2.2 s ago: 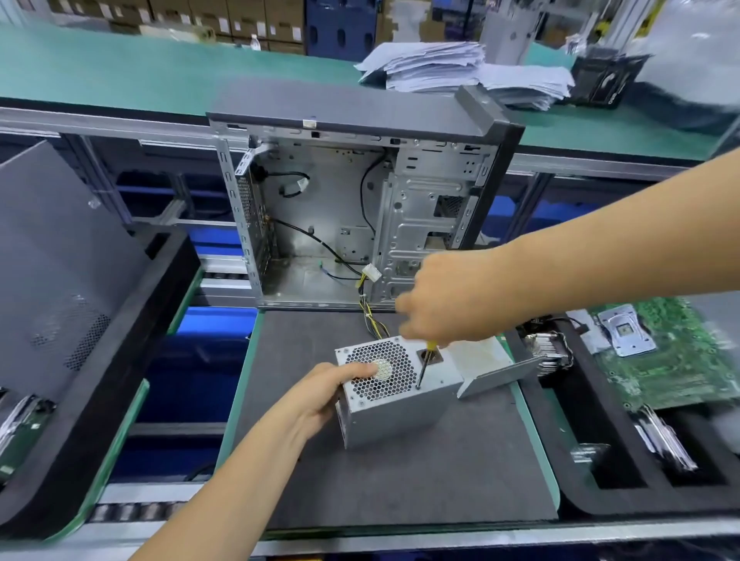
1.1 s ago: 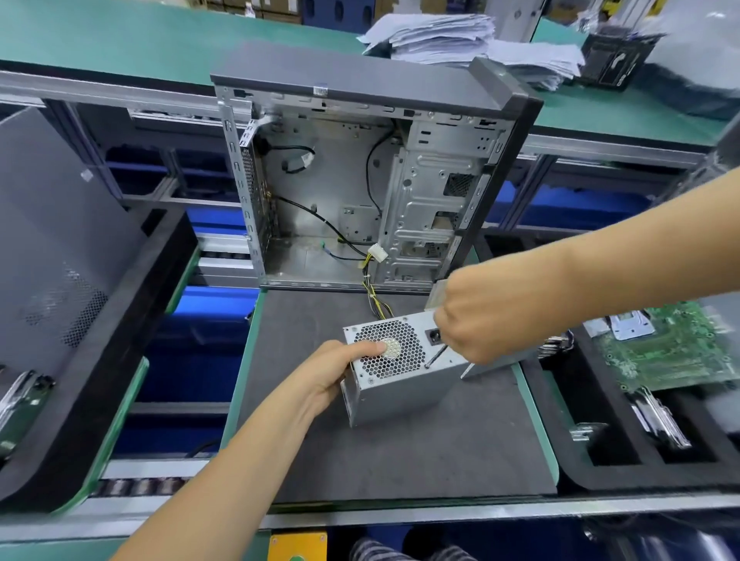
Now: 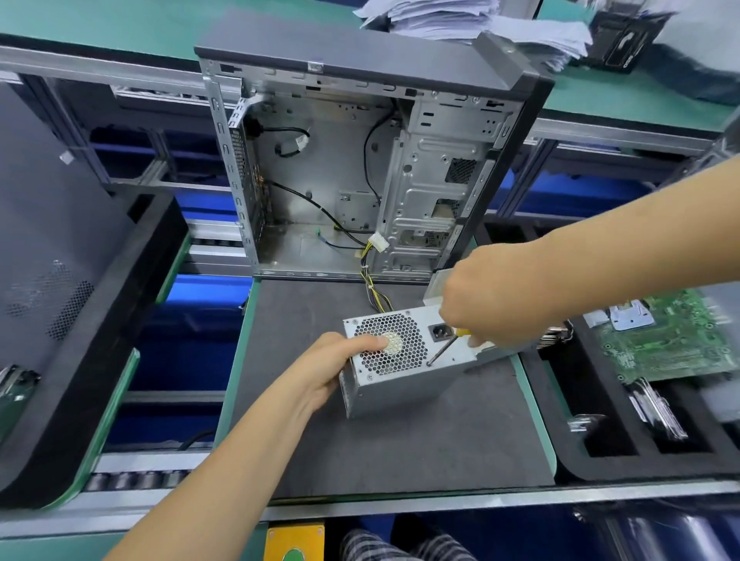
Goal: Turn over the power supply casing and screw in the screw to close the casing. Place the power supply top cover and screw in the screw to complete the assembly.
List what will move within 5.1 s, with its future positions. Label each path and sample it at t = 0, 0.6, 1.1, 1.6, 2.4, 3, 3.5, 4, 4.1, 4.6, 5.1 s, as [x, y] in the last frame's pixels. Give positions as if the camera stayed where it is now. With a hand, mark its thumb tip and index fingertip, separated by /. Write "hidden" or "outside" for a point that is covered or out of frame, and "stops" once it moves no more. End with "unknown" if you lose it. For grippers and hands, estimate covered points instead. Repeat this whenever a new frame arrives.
power supply unit with fan grille and wires: [405, 361] [401, 358] [403, 371] [406, 372] [406, 369] [454, 386] stops
gray metal power supply cover: [491, 350] [491, 350] [491, 350] [620, 276] [604, 310] [482, 304] [416, 308] [399, 343] [402, 347] [403, 359] [405, 361]
yellow and black screwdriver: [460, 333] [476, 275] [491, 348] [634, 223] [617, 265] [553, 240] [484, 317] [466, 329] [465, 331] [458, 339] [468, 317]
left hand: [388, 347]/[389, 350] [389, 363]/[392, 351] [397, 428]/[390, 387] [420, 282]/[399, 308] [428, 297]/[385, 295] [397, 257]/[422, 270] [359, 289]/[364, 306] [347, 330]/[354, 342] [349, 336]/[357, 346] [356, 348]/[354, 362] [355, 351]/[341, 363]
right hand: [476, 326]/[489, 310] [465, 296]/[519, 290] [502, 344]/[499, 343] [599, 247]/[633, 261] [595, 283]/[593, 292] [531, 257]/[530, 265] [470, 271]/[473, 314] [444, 311]/[432, 329] [445, 316]/[433, 334] [438, 327]/[432, 341] [449, 325]/[448, 324]

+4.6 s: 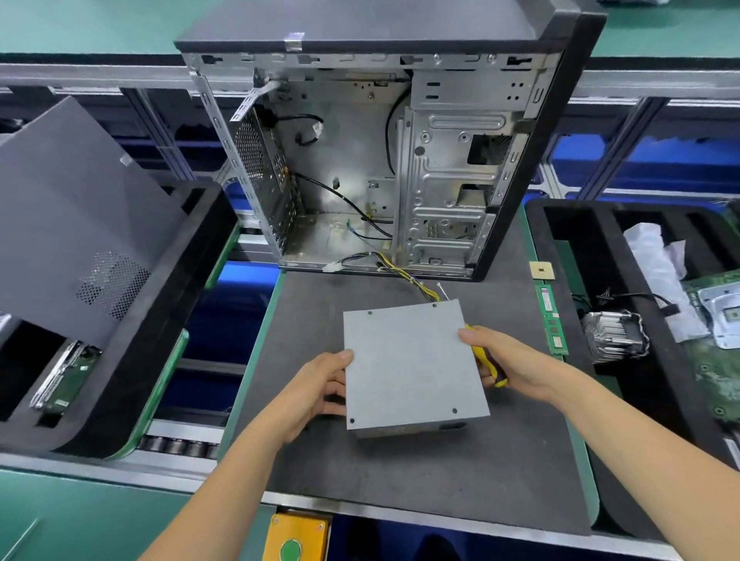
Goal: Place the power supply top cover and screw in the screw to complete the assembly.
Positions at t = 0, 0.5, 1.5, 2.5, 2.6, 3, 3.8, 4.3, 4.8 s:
power supply unit with fan grille and wires: [412, 430] [412, 430] hidden hidden hidden hidden hidden [423, 424] [425, 421]
yellow and black screwdriver: [478, 349] [491, 325] [468, 335] [464, 312] [470, 314] [474, 311] [474, 311] [469, 322] [466, 309]
left hand: [354, 352]/[363, 363] [356, 354]/[347, 363] [352, 344]/[350, 318] [363, 329]/[366, 316] [359, 326]/[365, 314] [365, 325]/[374, 320] [363, 322]/[366, 307] [365, 340]/[363, 316] [362, 332]/[363, 311]
right hand: [450, 334]/[450, 348] [463, 333]/[469, 330] [446, 336]/[441, 318] [446, 315]/[441, 314] [445, 315]/[441, 316] [452, 313]/[446, 315] [454, 310]/[448, 307] [459, 333]/[445, 344] [461, 323]/[444, 319]

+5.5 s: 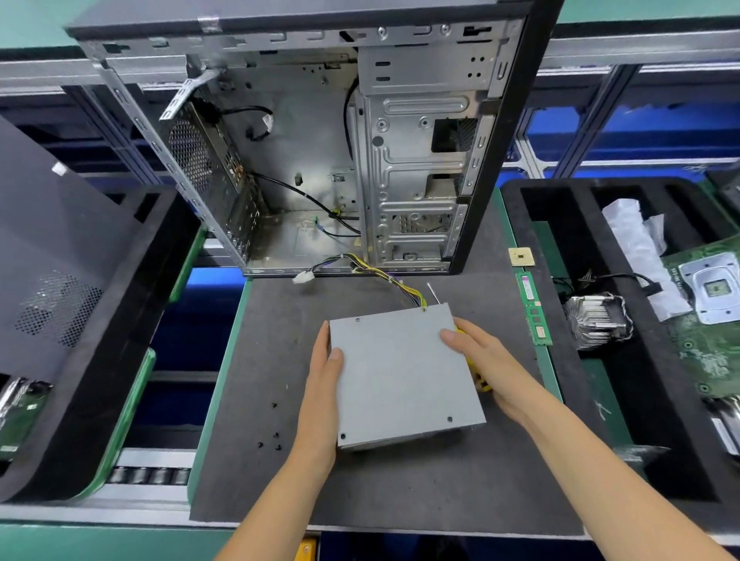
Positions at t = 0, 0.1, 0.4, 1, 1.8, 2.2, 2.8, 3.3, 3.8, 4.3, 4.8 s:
yellow and black screwdriver: [461, 341] [462, 341] [459, 330] [471, 354] [469, 347] [468, 350] [465, 358] [449, 317] [448, 314] [481, 307] [415, 288]
small black screw: [274, 405] [274, 405] [274, 405] [274, 405] [274, 405] [274, 405] [274, 405] [274, 405] [274, 405] [279, 374] [285, 339]
left hand: [341, 349]/[336, 319] [342, 349]/[339, 320] [329, 347]/[344, 353] [351, 363]/[359, 383] [340, 363]/[352, 377] [338, 352]/[341, 394] [346, 362]/[340, 405] [342, 353]/[333, 327] [341, 350]/[335, 327] [293, 374]/[289, 359] [276, 402]/[270, 403]
right hand: [439, 332]/[431, 321] [439, 332]/[431, 319] [437, 330]/[431, 319] [440, 329]/[427, 322] [434, 332]/[423, 325] [433, 332]/[428, 342] [432, 334]/[423, 330] [432, 320]/[424, 313] [431, 317]/[423, 311] [472, 290]/[458, 278] [407, 289]/[394, 281]

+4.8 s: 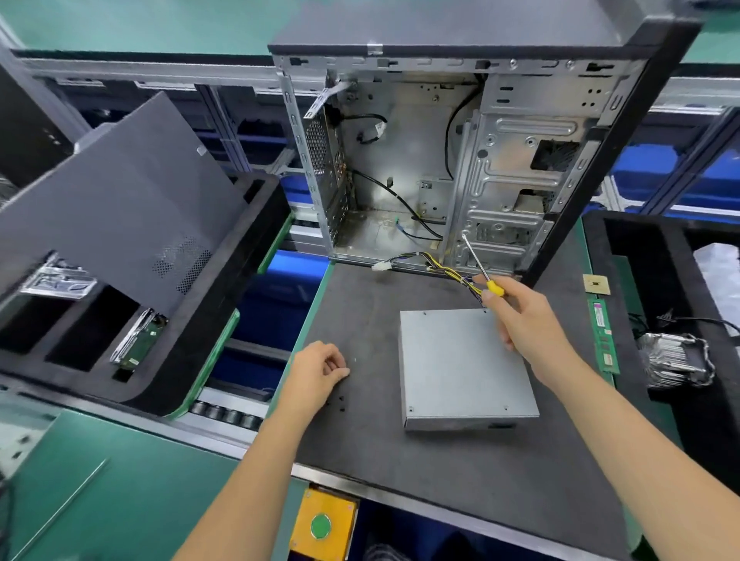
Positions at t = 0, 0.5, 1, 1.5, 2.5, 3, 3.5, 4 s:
yellow and black screwdriver: [494, 288] [451, 292] [474, 280] [486, 266] [476, 242] [472, 242] [474, 239] [474, 272]
small black screw: [369, 309] [382, 278] [406, 266] [425, 258] [413, 250] [410, 253] [409, 251] [427, 295]
left hand: [345, 370]/[341, 369] [374, 281]/[381, 278] [401, 265]/[417, 266] [413, 261]/[423, 255] [406, 252]/[416, 250] [400, 259]/[415, 248] [395, 251]/[412, 246] [423, 321]/[430, 303]
right hand: [486, 287]/[474, 279] [450, 299]/[450, 292] [475, 293]/[468, 276] [484, 270]/[474, 257] [475, 240]/[470, 246] [469, 253]/[471, 239] [472, 249]/[473, 237] [470, 279]/[474, 270]

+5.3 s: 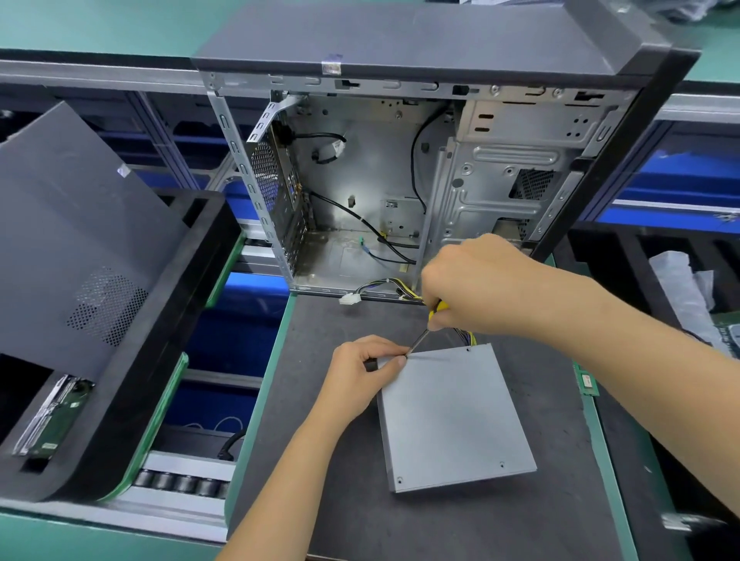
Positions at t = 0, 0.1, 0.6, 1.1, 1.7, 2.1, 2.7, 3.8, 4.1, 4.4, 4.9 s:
yellow and black screwdriver: [435, 317] [432, 323] [428, 322] [421, 324] [413, 315] [409, 315] [418, 320] [417, 320] [414, 320] [420, 323] [413, 323]
left hand: [402, 357]/[410, 350] [402, 357]/[411, 350] [397, 358]/[412, 350] [417, 346]/[420, 340] [414, 340]/[422, 340] [412, 339]/[419, 339] [418, 340]/[415, 329] [417, 329]/[429, 324] [430, 327]/[436, 318] [438, 337]/[433, 314] [428, 340]/[419, 314]
right hand: [419, 319]/[439, 304] [406, 312]/[430, 295] [394, 307]/[425, 288] [398, 308]/[427, 287] [422, 281]/[407, 274] [414, 282]/[409, 266] [376, 278]/[435, 260] [424, 289]/[407, 279] [405, 289]/[414, 272] [399, 279]/[439, 279] [404, 280]/[444, 280]

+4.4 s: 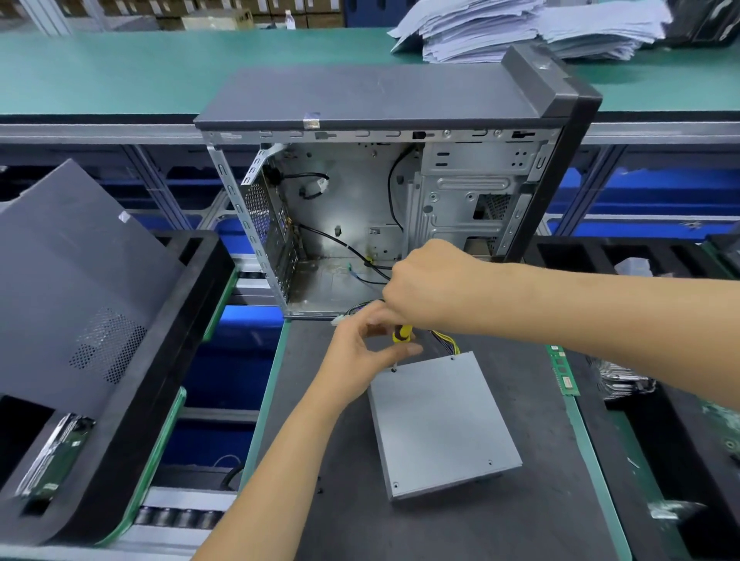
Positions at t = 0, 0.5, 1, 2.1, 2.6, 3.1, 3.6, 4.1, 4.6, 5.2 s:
yellow and black screwdriver: [402, 332] [396, 333] [399, 332] [398, 327] [400, 331] [402, 337] [409, 342] [416, 322] [380, 369] [442, 338]
small black screw: hidden hidden hidden hidden hidden hidden hidden hidden [315, 473] [364, 339]
left hand: [420, 345]/[413, 324] [411, 348]/[402, 326] [407, 337]/[412, 325] [407, 340]/[397, 322] [403, 335]/[398, 316] [400, 331]/[407, 326] [392, 371]/[396, 368] [388, 357]/[388, 374] [318, 474]/[316, 472] [359, 353]/[365, 338]
right hand: [381, 295]/[415, 292] [386, 295]/[419, 292] [400, 301]/[399, 290] [387, 286]/[416, 287] [393, 293]/[405, 288] [407, 319]/[384, 302] [397, 327]/[435, 291] [403, 312]/[449, 295] [368, 359]/[416, 352] [438, 329]/[482, 343]

